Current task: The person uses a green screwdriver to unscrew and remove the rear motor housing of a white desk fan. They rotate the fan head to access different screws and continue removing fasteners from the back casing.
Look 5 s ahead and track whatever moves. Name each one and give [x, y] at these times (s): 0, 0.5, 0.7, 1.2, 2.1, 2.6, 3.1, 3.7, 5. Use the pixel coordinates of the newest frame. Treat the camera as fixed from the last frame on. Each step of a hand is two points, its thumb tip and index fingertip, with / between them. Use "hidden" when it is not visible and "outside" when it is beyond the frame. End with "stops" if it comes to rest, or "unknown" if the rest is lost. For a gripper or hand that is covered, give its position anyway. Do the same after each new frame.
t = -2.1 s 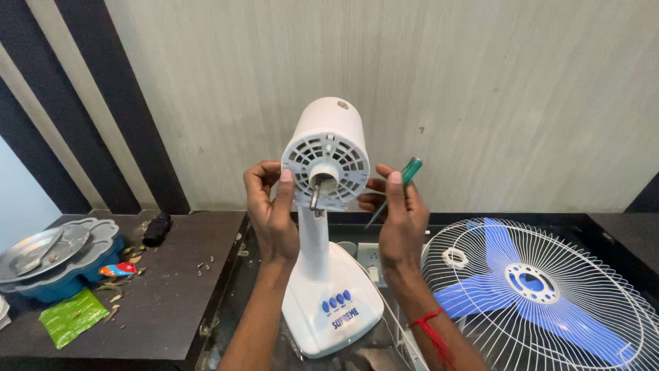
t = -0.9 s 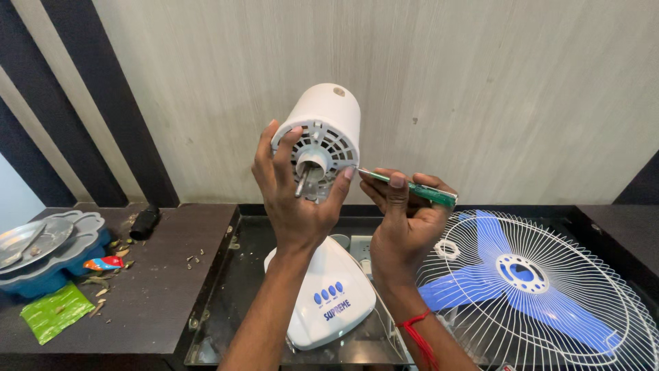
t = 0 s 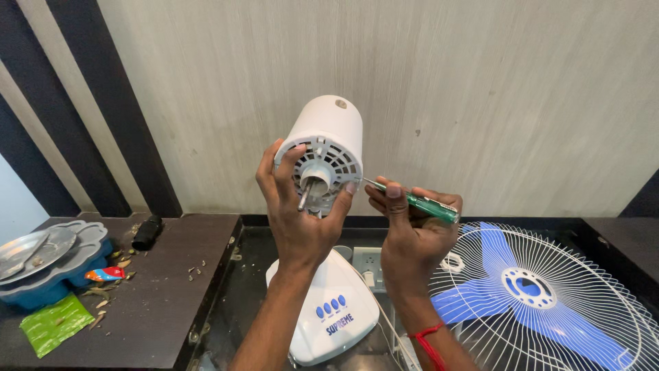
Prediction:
green screwdriver: [416, 201] [392, 220] [406, 211] [386, 223] [367, 231] [377, 229] [367, 229] [372, 210] [366, 209]
left hand: [352, 188]/[300, 145] [353, 187]/[301, 146] [353, 187]/[301, 147] [352, 186]/[300, 146] [356, 187]/[302, 148] [354, 186]/[303, 147] [350, 181]/[304, 146] [351, 181]/[306, 148] [322, 178]/[305, 148]
right hand: [394, 189]/[415, 192] [362, 203]/[397, 211] [380, 194]/[408, 202] [358, 204]/[393, 213] [340, 213]/[359, 219] [364, 214]/[376, 210] [357, 215]/[363, 210] [369, 208]/[376, 204] [358, 208]/[368, 210]

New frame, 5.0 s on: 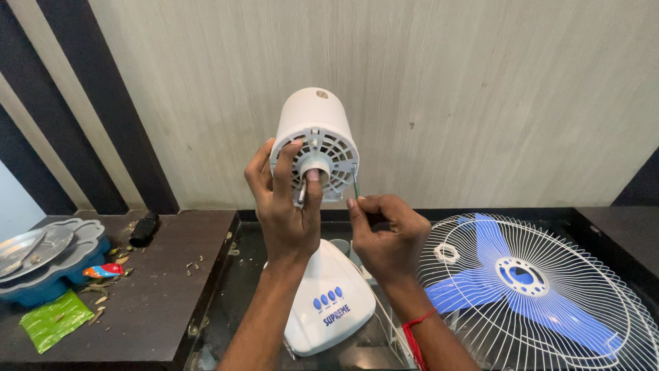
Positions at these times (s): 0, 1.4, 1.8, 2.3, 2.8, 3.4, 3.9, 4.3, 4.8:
green screwdriver: [359, 203] [363, 207] [364, 199] [362, 198] [363, 215] [359, 222] [361, 220] [357, 229] [353, 230]
left hand: [314, 173]/[296, 142] [319, 175]/[300, 144] [315, 173]/[300, 142] [312, 174]/[299, 142] [324, 180]/[299, 133] [344, 182]/[314, 115] [334, 181]/[302, 114] [340, 186]/[317, 122] [341, 178]/[299, 115]
right hand: [351, 202]/[361, 204] [358, 192]/[359, 196] [359, 195]/[365, 194] [359, 196]/[365, 189] [351, 200]/[358, 166] [349, 202]/[354, 162] [349, 199]/[357, 189] [351, 200]/[354, 202] [349, 209]/[352, 201]

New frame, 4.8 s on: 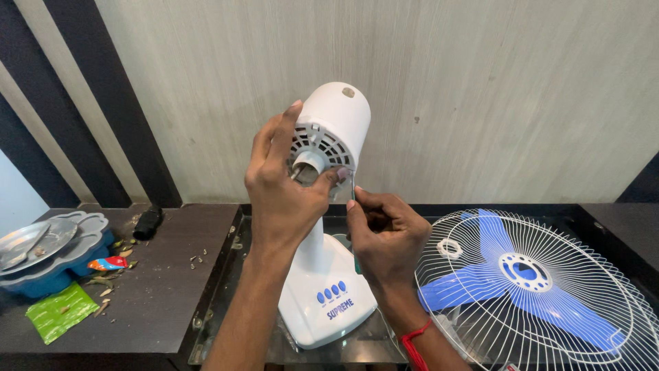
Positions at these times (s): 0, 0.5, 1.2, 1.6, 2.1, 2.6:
green screwdriver: [356, 224] [352, 223] [355, 221] [348, 221] [347, 213] [359, 207]
left hand: [344, 171]/[302, 106] [350, 170]/[286, 118] [347, 171]/[287, 122] [345, 168]/[281, 122] [343, 168]/[278, 125] [330, 163]/[271, 122]
right hand: [352, 202]/[355, 195] [351, 199]/[352, 195] [352, 188]/[354, 185] [347, 185]/[350, 182] [344, 185]/[378, 146] [349, 184]/[369, 143]

